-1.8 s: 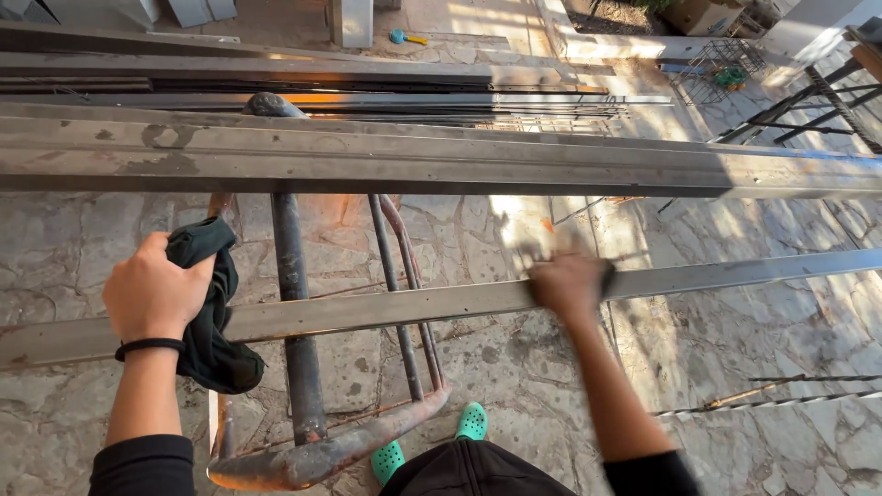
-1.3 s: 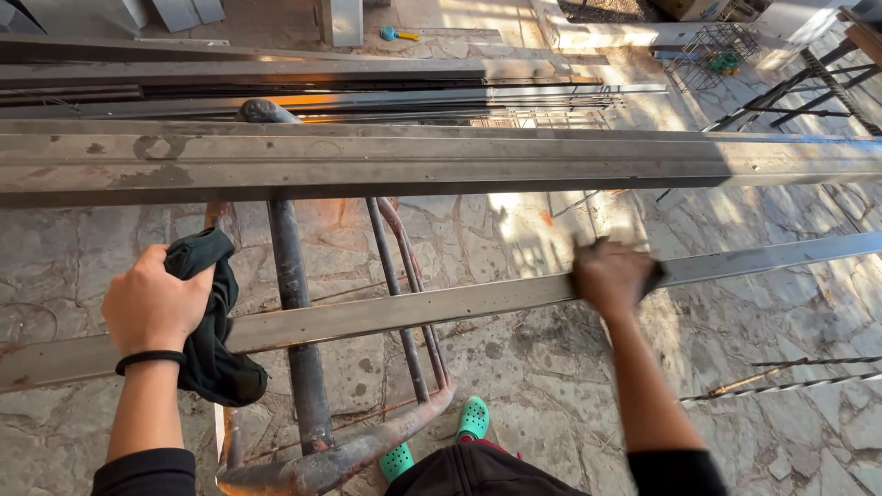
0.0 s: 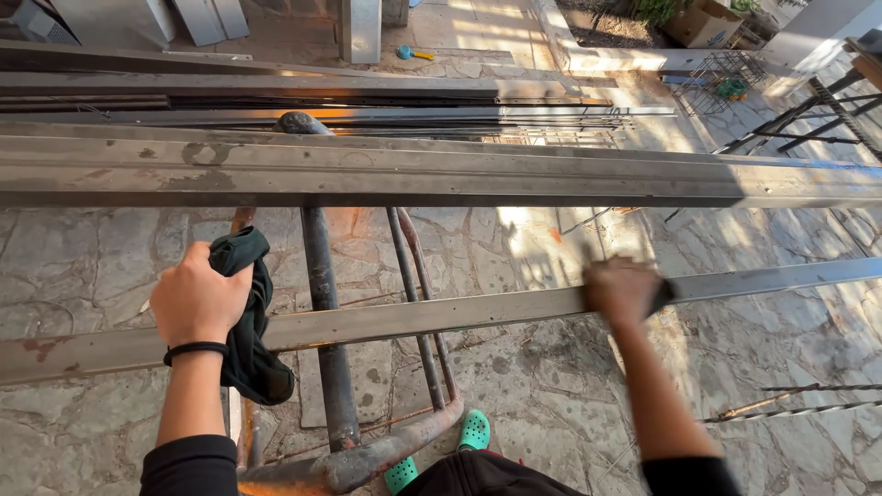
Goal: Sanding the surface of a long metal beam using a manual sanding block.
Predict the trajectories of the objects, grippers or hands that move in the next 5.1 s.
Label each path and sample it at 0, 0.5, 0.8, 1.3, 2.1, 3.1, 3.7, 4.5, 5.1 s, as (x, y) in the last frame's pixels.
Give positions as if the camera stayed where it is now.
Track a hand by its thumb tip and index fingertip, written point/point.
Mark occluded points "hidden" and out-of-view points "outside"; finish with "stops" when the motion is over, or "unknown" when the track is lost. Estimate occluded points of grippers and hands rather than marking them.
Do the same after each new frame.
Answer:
dark green cloth: (249, 314) (246, 312) (240, 309) (233, 310) (259, 318) (260, 295) (105, 322) (116, 315) (104, 323)
black sandpaper sheet: (627, 292) (651, 292) (509, 299) (656, 291) (394, 332) (406, 296) (375, 313) (502, 310) (413, 308)
left hand: (245, 259)/(220, 259) (240, 262)/(211, 256) (250, 259)/(202, 257) (223, 259)/(194, 260) (250, 275)/(228, 269) (261, 265)/(231, 245) (83, 290)/(50, 277) (109, 286)/(69, 283) (93, 291)/(61, 288)
right hand: (586, 259)/(606, 282) (618, 260)/(633, 278) (482, 282)/(474, 275) (613, 282)/(621, 276) (323, 373)/(375, 299) (340, 299)/(392, 270) (304, 318)/(359, 263) (434, 275)/(457, 248) (344, 261)/(406, 241)

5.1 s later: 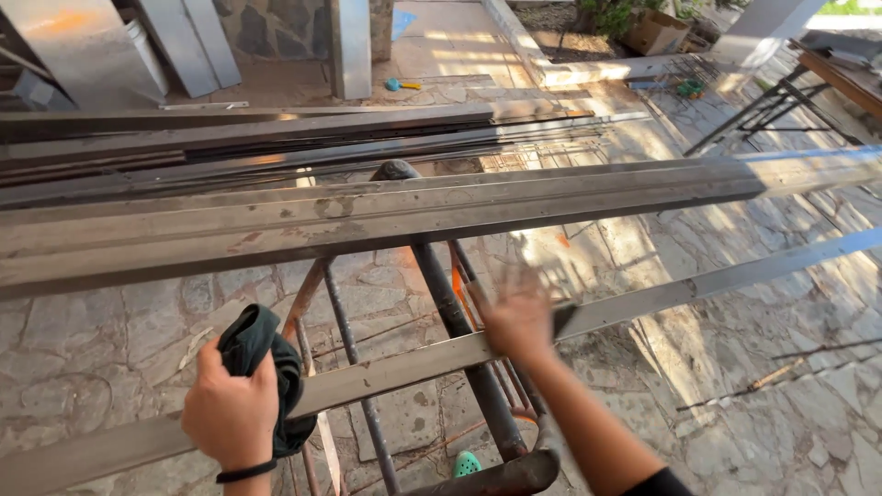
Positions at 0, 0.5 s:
black sandpaper sheet: (540, 320) (565, 310)
right hand: (476, 286)/(513, 262) (498, 282)/(536, 268)

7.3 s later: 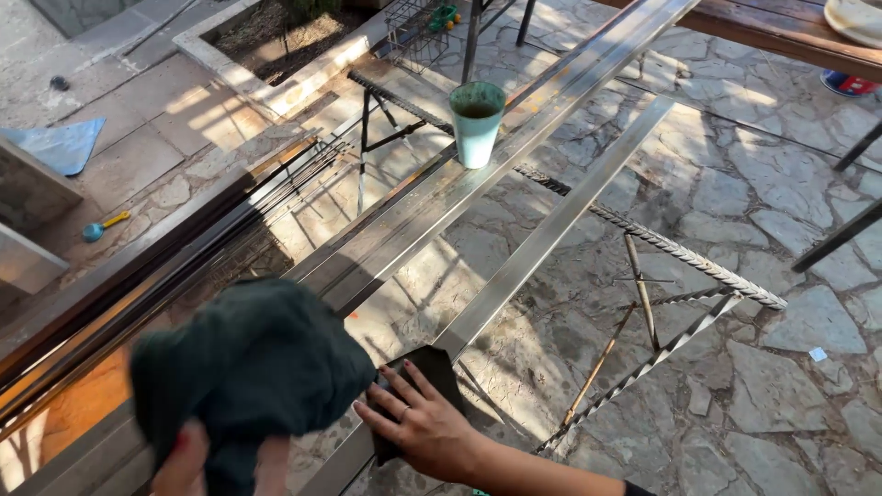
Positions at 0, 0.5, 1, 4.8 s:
dark green cloth: (248, 372) (558, 252) (521, 232) hidden
black sandpaper sheet: (418, 393) (676, 470) outside (494, 101)
left hand: (224, 393)/(228, 330) (576, 256)/(548, 214) (594, 217)/(557, 197) unknown
right hand: (394, 451)/(364, 410) (651, 439)/(685, 397) outside/(689, 461) (492, 121)/(481, 122)

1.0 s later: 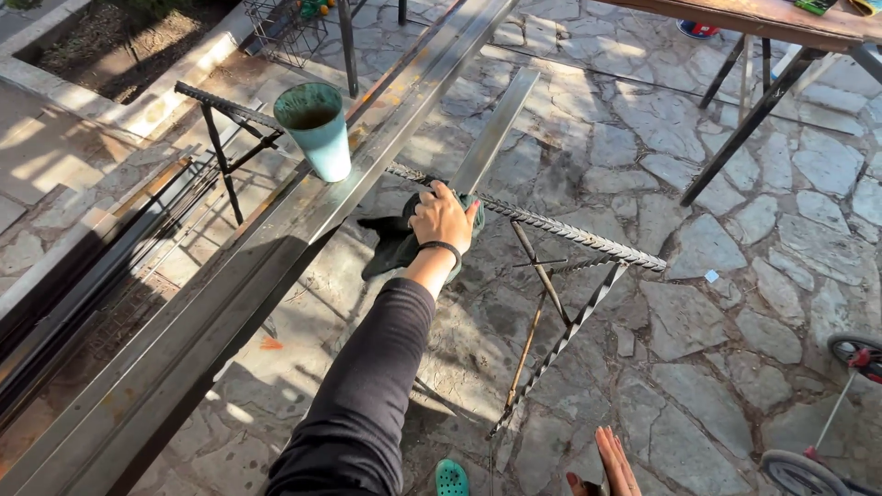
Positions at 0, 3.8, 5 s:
black sandpaper sheet: (593, 489) (336, 97) (314, 77)
right hand: (569, 472)/(599, 427) (338, 120)/(330, 121) (302, 67)/(306, 69)

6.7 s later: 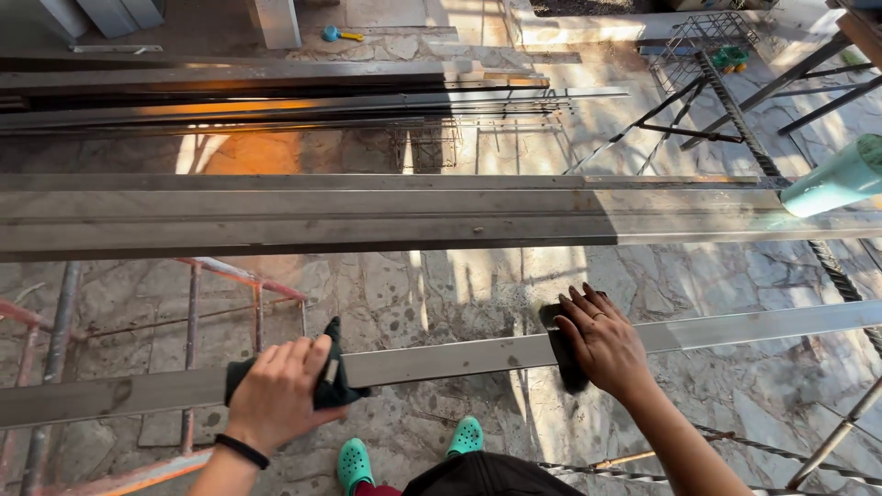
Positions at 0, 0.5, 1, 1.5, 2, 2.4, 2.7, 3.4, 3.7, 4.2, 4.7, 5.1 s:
dark green cloth: (320, 376) (314, 370) (27, 410) (32, 399) (44, 388) outside outside outside outside outside outside outside
black sandpaper sheet: (572, 340) (497, 341) (258, 387) (465, 332) (403, 358) (71, 388) (182, 375) (193, 375) outside (130, 361) (105, 377) outside
left hand: (351, 411)/(325, 342) (338, 406)/(311, 345) (58, 448)/(28, 377) (72, 428)/(20, 371) (87, 405)/(39, 359) outside outside outside outside outside outside outside
right hand: (554, 322)/(562, 291) (485, 316)/(476, 313) (210, 385)/(256, 314) (460, 331)/(442, 303) (383, 342)/(376, 320) (38, 376)/(70, 330) (163, 369)/(174, 334) (152, 346)/(187, 320) outside (102, 355)/(113, 322) (67, 345)/(133, 348) outside

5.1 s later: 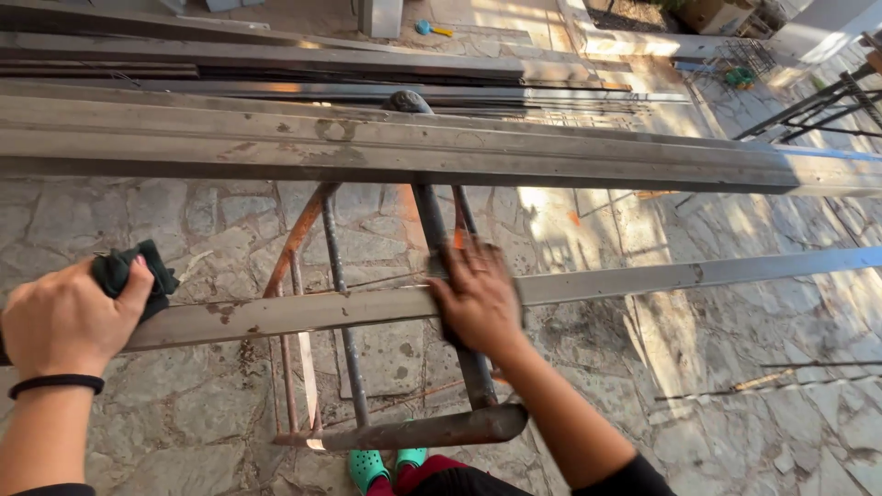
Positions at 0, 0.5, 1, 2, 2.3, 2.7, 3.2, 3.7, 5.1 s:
dark green cloth: (135, 280) (128, 278) (129, 279) (115, 303) (103, 305) (102, 301) (93, 299) (91, 301) (86, 293)
black sandpaper sheet: (475, 300) (521, 295) (567, 285) (342, 309) (305, 312) (302, 304) (265, 315) (361, 293) (348, 296)
left hand: (141, 265)/(107, 295) (131, 263)/(99, 306) (140, 255)/(111, 304) (139, 292)/(101, 311) (118, 292)/(86, 308) (116, 289)/(84, 307) (106, 289)/(78, 308) (101, 292)/(72, 315) (97, 281)/(67, 305)
right hand: (443, 275)/(456, 240) (502, 267)/(501, 240) (535, 255)/(545, 240) (329, 296)/(344, 269) (261, 266)/(288, 273) (253, 254)/(290, 304) (186, 268)/(249, 262) (278, 252)/(343, 239) (269, 267)/(334, 239)

